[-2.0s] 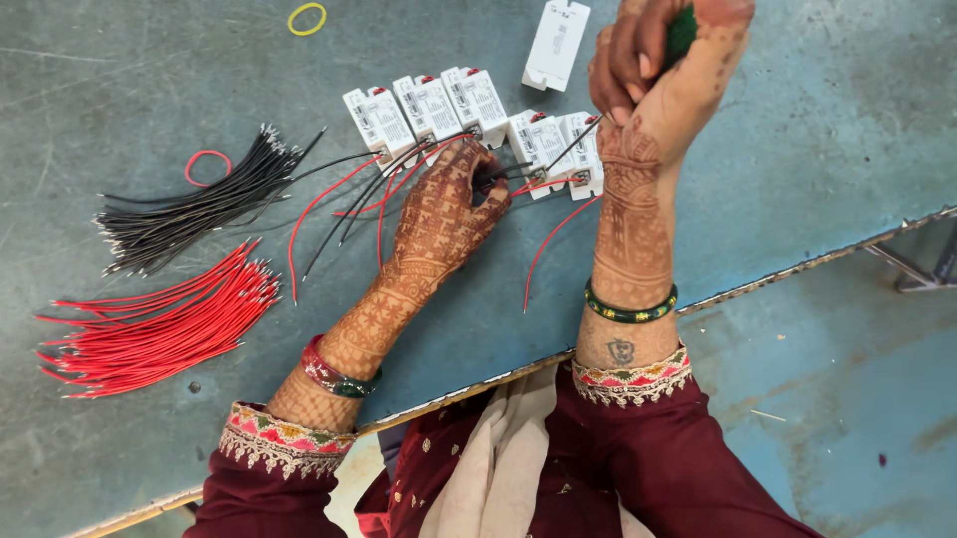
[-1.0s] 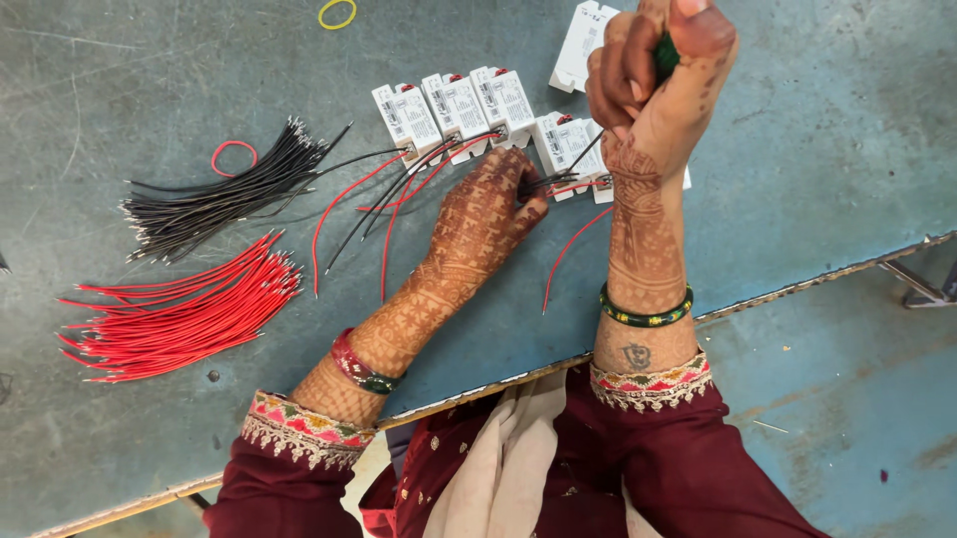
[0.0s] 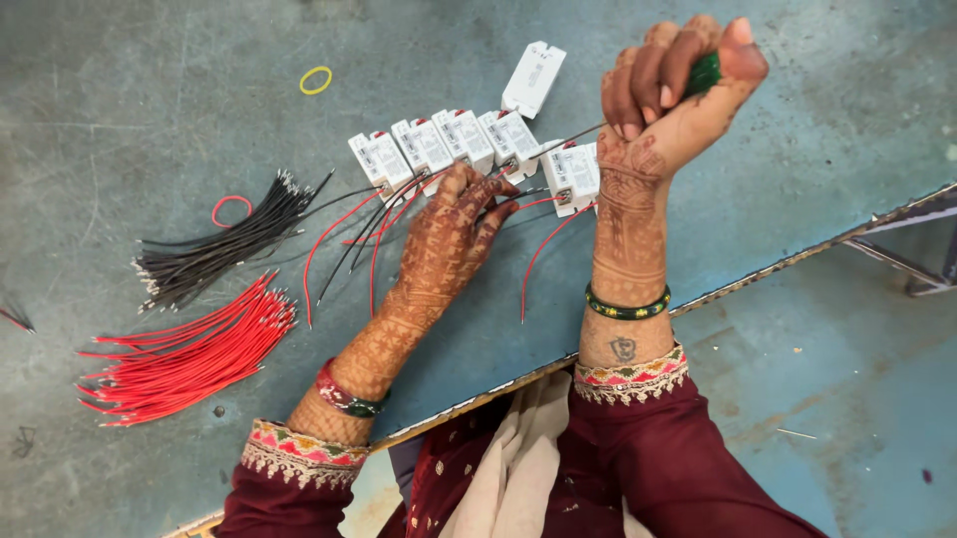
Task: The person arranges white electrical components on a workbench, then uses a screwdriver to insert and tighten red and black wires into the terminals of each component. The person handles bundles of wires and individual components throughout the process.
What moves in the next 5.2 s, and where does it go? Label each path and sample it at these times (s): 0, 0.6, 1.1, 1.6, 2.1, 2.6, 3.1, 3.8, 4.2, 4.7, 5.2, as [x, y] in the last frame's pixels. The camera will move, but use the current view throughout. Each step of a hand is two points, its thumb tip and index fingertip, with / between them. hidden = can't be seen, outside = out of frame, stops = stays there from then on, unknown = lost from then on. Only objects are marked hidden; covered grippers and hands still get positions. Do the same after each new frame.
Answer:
green-handled screwdriver: [628, 112] [664, 105] [645, 110] [631, 107] [629, 107] [669, 115] [687, 129] [703, 129] [699, 128] [679, 125] [736, 114]
white electrical module: [568, 176] [568, 176] [568, 176] [568, 176] [568, 176] [568, 176] [547, 132] [566, 135] stops
few black wires: [511, 197] [522, 182] [531, 194] [538, 198] [542, 199] [518, 183] [545, 194] [563, 200] [565, 202] [574, 202] [548, 206]
left hand: [512, 208]/[509, 190] [523, 177]/[514, 165] [539, 185]/[530, 175] [549, 190]/[535, 177] [558, 191]/[544, 178] [527, 168]/[521, 165] [563, 192]/[565, 173] [580, 196]/[576, 181] [586, 198]/[579, 182] [594, 198]/[586, 181] [518, 134]/[513, 119]
right hand: [749, 34]/[672, 106] [766, 12]/[701, 105] [739, 18]/[681, 108] [706, 32]/[657, 117] [701, 32]/[653, 119] [759, 28]/[697, 119] [833, 62]/[738, 120] [827, 53]/[738, 128] [817, 54]/[727, 129] [773, 60]/[702, 129] [822, 47]/[770, 100]

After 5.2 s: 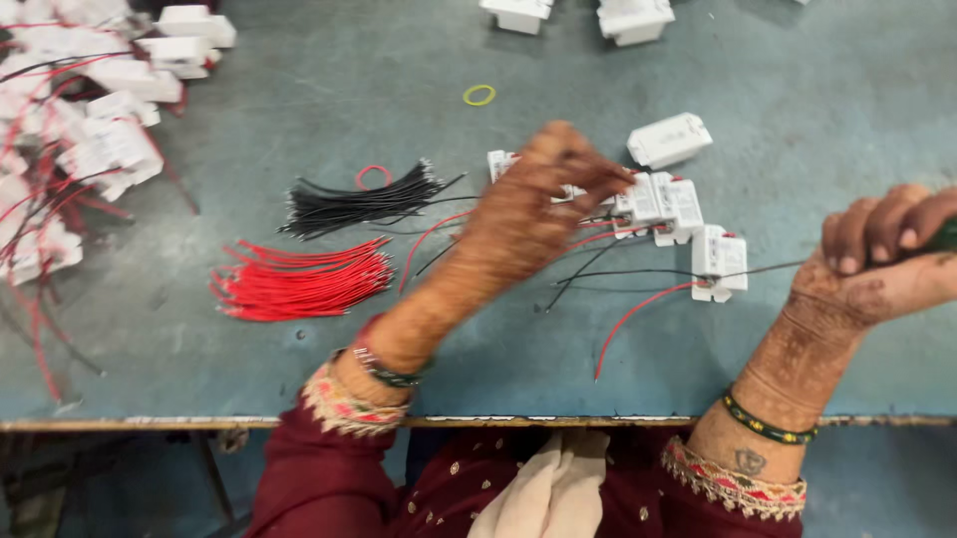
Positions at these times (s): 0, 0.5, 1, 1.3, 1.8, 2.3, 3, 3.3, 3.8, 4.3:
green-handled screwdriver: [852, 254] [862, 261] [735, 254] [724, 255] [744, 265] [756, 266] [811, 261] [804, 247] [798, 241] [722, 207]
white electrical module: [502, 166] [502, 166] [485, 218] [491, 231] [501, 239] [505, 273] [539, 291] [545, 288] hidden hidden
white electrical module: [529, 181] [529, 181] [529, 181] [529, 181] [547, 200] [539, 225] [563, 240] [563, 239] hidden hidden
white electrical module: [569, 187] [569, 187] [569, 187] [569, 187] [569, 187] [586, 217] [612, 222] [614, 219] hidden hidden
white electrical module: [639, 200] [639, 200] [639, 200] [639, 200] [639, 200] [638, 231] [671, 230] [672, 227] hidden hidden
white electrical module: [677, 208] [677, 208] [677, 208] [677, 208] [677, 208] [675, 240] [712, 236] [714, 240] hidden hidden
white electrical module: [719, 262] [719, 262] [719, 262] [719, 262] [719, 262] [719, 262] [745, 278] [737, 289] hidden hidden
left hand: [609, 200]/[610, 184] [339, 188]/[322, 168] [540, 290]/[514, 232] [582, 317]/[538, 232] [607, 301]/[570, 219] [607, 310]/[623, 294] [680, 305]/[700, 297] [682, 267]/[702, 279] [469, 302]/[506, 301] outside
right hand: outside/[898, 252] outside/[928, 266] [863, 198]/[815, 229] [860, 190]/[801, 227] [884, 198]/[819, 234] [905, 212]/[842, 243] outside/[903, 238] outside/[910, 229] [953, 201]/[888, 219] [850, 144]/[778, 177]

